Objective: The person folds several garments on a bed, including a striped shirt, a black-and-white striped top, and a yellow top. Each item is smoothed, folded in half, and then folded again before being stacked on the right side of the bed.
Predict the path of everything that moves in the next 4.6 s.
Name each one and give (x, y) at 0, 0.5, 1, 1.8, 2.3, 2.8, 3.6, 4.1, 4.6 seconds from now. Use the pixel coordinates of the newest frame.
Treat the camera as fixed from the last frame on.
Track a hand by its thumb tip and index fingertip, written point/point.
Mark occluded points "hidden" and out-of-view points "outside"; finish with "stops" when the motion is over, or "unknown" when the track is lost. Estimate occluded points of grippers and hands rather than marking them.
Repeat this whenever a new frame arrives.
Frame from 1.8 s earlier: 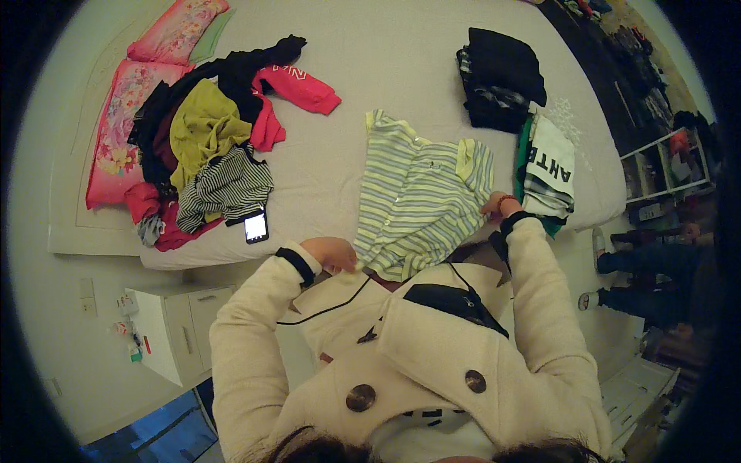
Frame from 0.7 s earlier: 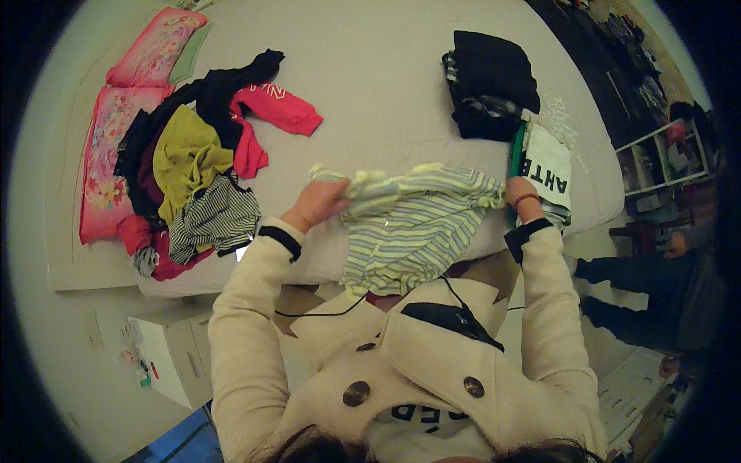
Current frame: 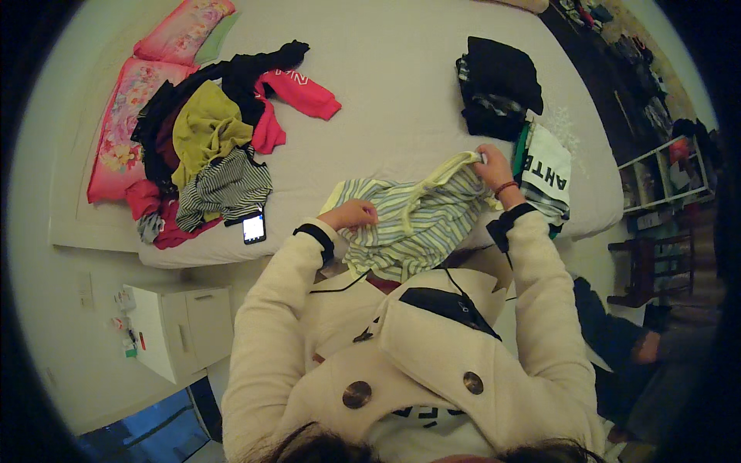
yellow and grey striped shirt: (415, 222) (422, 220) (387, 184) (385, 171) (389, 167) (393, 174) (406, 258) (390, 192) (331, 131)
left hand: (375, 224)/(374, 222) (384, 213)/(381, 206) (312, 121)/(307, 110) (280, 87)/(280, 86) (247, 75)/(255, 69) (248, 83)/(248, 74) (366, 133)/(400, 75) (356, 71)/(367, 47) outside
right hand: (474, 160)/(477, 154) (475, 155)/(480, 149) (520, 115)/(519, 113) (535, 87)/(529, 98) (529, 121)/(528, 118) (513, 139)/(499, 121) (377, 163)/(396, 115) (430, 156)/(416, 125) (448, 118)/(449, 95)

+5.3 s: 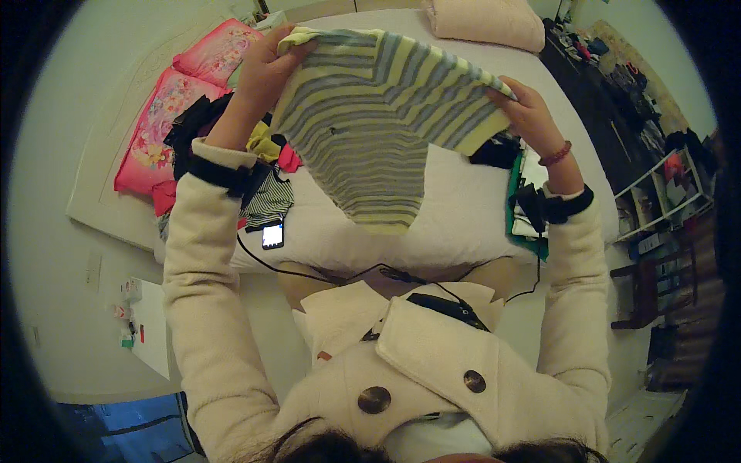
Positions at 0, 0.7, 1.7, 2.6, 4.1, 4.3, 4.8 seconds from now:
yellow and grey striped shirt: (373, 127) (390, 70) (392, 198) (382, 189) (369, 202) (363, 170) (400, 214)
left hand: (312, 44)/(314, 36) (330, 26)/(331, 14) (352, 231)/(345, 223) (371, 224)/(382, 234) (330, 242)/(335, 230) (313, 182)/(318, 168) (353, 233)/(365, 226)
right hand: (490, 94)/(485, 96) (490, 54)/(482, 42) (438, 226)/(450, 219) (402, 211)/(401, 211) (423, 177)/(422, 184) (440, 137)/(437, 139) (481, 221)/(477, 219)

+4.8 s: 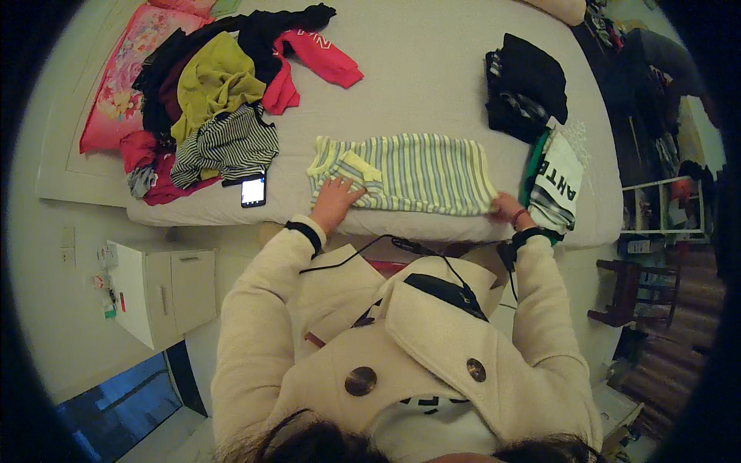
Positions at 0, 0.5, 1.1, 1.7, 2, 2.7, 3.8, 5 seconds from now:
yellow and grey striped shirt: (403, 174) (415, 127) (407, 178) (402, 176) (405, 176) (449, 179) (396, 179) (401, 149)
left hand: (347, 193)/(362, 186) (332, 125)/(351, 113) (356, 213)/(366, 191) (322, 181)/(312, 184) (329, 188)/(329, 182) (422, 177)/(419, 158) (375, 198)/(385, 176) (364, 135)/(362, 118)
right hand: (490, 195)/(486, 190) (509, 130)/(505, 126) (488, 185)/(496, 175) (374, 200)/(368, 186) (383, 208)/(374, 186) (417, 192)/(412, 196) (440, 195)/(446, 199) (447, 147)/(442, 138)

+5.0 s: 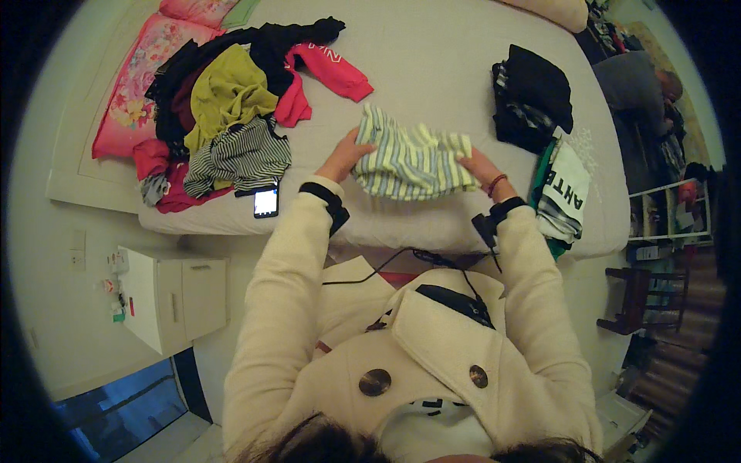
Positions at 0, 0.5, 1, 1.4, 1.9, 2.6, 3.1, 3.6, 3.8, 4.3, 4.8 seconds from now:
yellow and grey striped shirt: (411, 162) (419, 171) (418, 170) (432, 171) (452, 175) (549, 187) (575, 189) (584, 197) (572, 194) stops
left hand: (375, 148)/(372, 132) (390, 189)/(389, 162) (379, 186)/(377, 170) (410, 176)/(403, 159) (430, 200)/(421, 188) (443, 234)/(442, 219) (426, 239)/(434, 223) (423, 241)/(429, 224) (422, 240)/(430, 225) (403, 205)/(406, 191) (229, 159)/(221, 171)
right hand: (456, 160)/(451, 150) (456, 171)/(464, 153) (423, 183)/(427, 161) (421, 167)/(419, 169) (462, 182)/(465, 184) (556, 180)/(549, 172) (566, 209)/(583, 193) (549, 229)/(560, 199) (544, 211)/(556, 190) (440, 203)/(440, 175) (427, 222)/(432, 176)

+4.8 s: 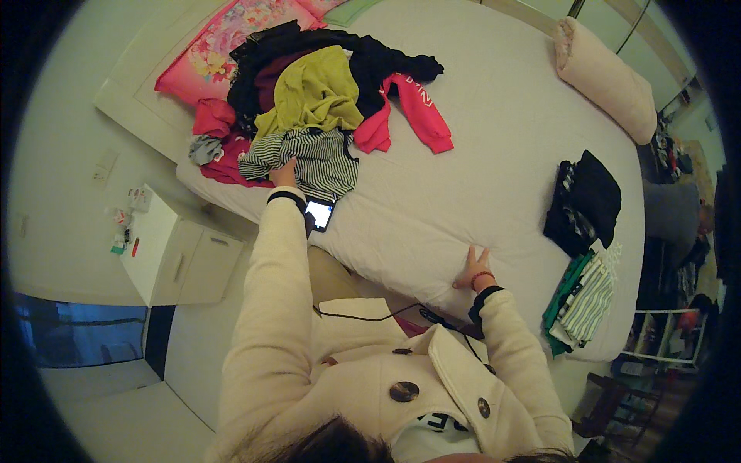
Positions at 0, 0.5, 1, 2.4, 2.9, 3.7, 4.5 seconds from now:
black-and-white striped top: (306, 160) (306, 152) (479, 258) (453, 240) (472, 246) (514, 202) (471, 234)
left hand: (294, 156)/(280, 163) (348, 136)/(348, 135) (443, 245)/(442, 246) (442, 204)/(454, 196) (416, 169)/(416, 170) (452, 63)/(449, 54) (391, 266)/(392, 265)
right hand: (456, 287)/(475, 246) (454, 284)/(475, 247) (515, 266)/(501, 266) (532, 240)/(531, 231) (567, 241)/(561, 245) (637, 198)/(637, 189) (492, 309)/(490, 302)

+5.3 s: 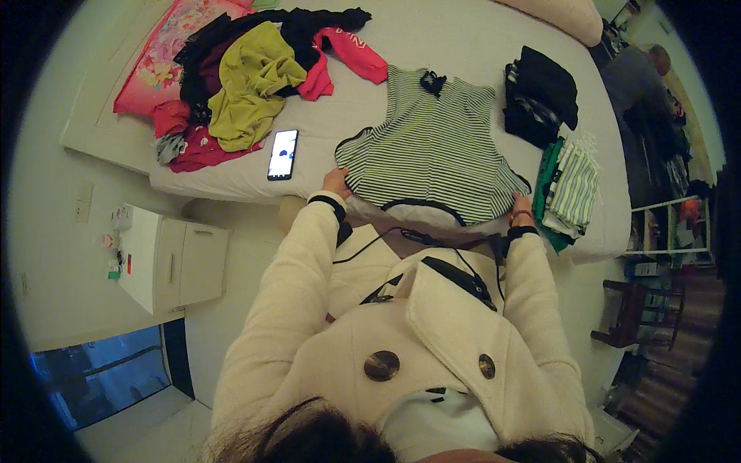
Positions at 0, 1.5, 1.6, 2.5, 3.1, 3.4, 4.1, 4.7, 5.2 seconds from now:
black-and-white striped top: (432, 150) (433, 131) (434, 131) (469, 100) (465, 93) (454, 69) (437, 104) (522, 119) (530, 135)
left hand: (347, 167)/(352, 166) (438, 157)/(442, 116) (438, 157)/(444, 116) (445, 146)/(416, 110) (417, 36)/(416, 13) (413, 4)/outside (435, 29)/(431, 22) (500, 35)/(496, 22) (499, 41)/(501, 27)
right hand: (513, 190)/(512, 196) (435, 137)/(436, 145) (436, 136)/(436, 144) (536, 69)/(520, 61) (564, 95)/(565, 90) (558, 103)/(554, 88) (497, 140)/(491, 109) (600, 151)/(597, 144) (610, 164)/(609, 153)

